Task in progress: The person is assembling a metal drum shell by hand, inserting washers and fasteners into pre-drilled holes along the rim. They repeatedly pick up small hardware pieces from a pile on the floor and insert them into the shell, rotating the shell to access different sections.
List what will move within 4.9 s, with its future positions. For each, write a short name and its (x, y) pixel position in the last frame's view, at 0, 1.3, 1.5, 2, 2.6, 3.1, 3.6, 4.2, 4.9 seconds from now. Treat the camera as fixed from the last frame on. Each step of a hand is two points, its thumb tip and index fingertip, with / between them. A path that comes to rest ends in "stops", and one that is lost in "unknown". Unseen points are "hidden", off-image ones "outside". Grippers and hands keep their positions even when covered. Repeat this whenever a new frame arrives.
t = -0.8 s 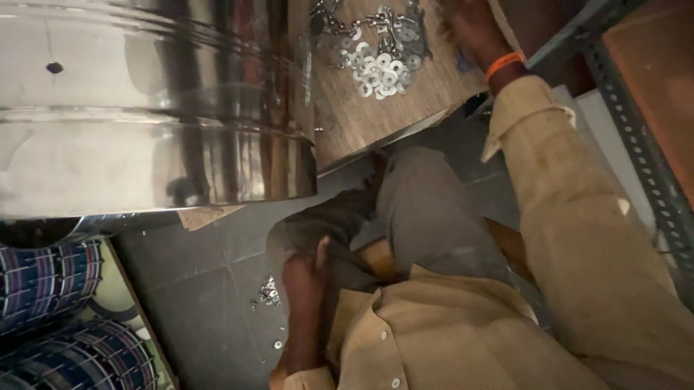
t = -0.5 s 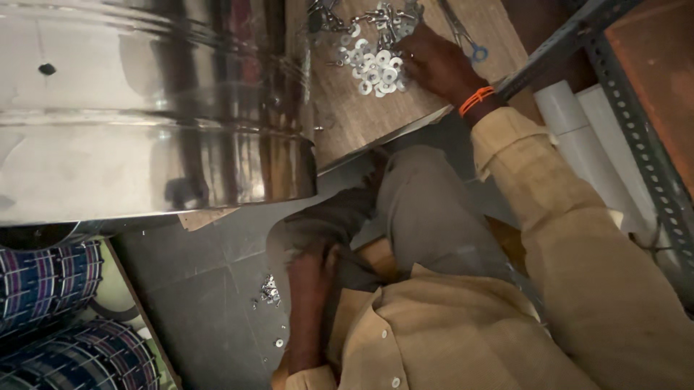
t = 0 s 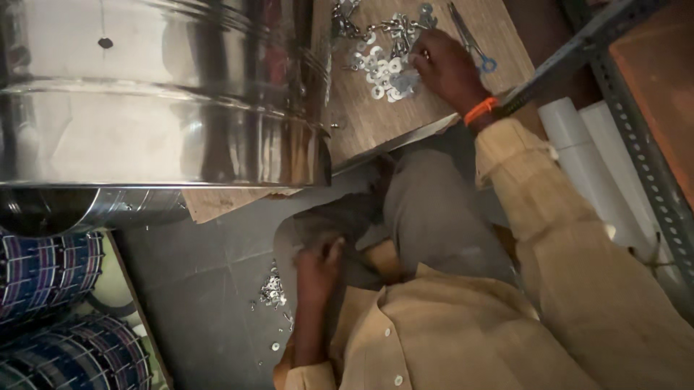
small silver bolt: hidden (348, 230) (344, 234) (343, 228) (381, 192) (408, 220) (414, 207) (408, 181) (315, 106)
flat silver washer: hidden (341, 231) (342, 231) (347, 229) (385, 192) (409, 223) (415, 210) (405, 181) (324, 105)
left hand: (341, 242)/(337, 235) (338, 233)/(338, 230) (340, 233)/(340, 230) (335, 234)/(337, 226) (362, 226)/(360, 220) (390, 63)/(395, 48) (381, 52)/(382, 37) (396, 206)/(397, 199) (268, 216)/(273, 208)
right hand: (412, 63)/(417, 61) (356, 235)/(350, 224) (352, 236)/(353, 230) (356, 227)/(354, 221) (397, 189)/(388, 183) (422, 219)/(411, 215) (431, 208)/(423, 205) (423, 182)/(416, 165) (331, 104)/(326, 93)

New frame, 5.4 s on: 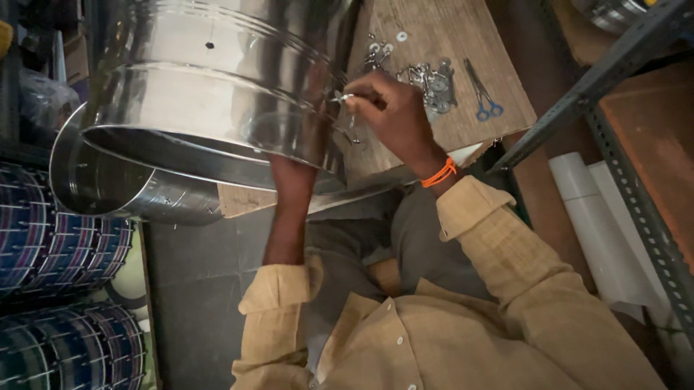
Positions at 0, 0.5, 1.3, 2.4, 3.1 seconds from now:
blue-handled scissors: (481, 93) (481, 93) (481, 93) (398, 95) hidden
left hand: (320, 130)/(307, 118) (324, 115)/(316, 82) (252, 183)/(288, 177) (309, 144)/(308, 177) (313, 150)/(311, 183)
right hand: (350, 101)/(351, 89) (346, 108)/(349, 97) (429, 104)/(428, 94) (411, 106)/(401, 92) (353, 140)/(358, 135)

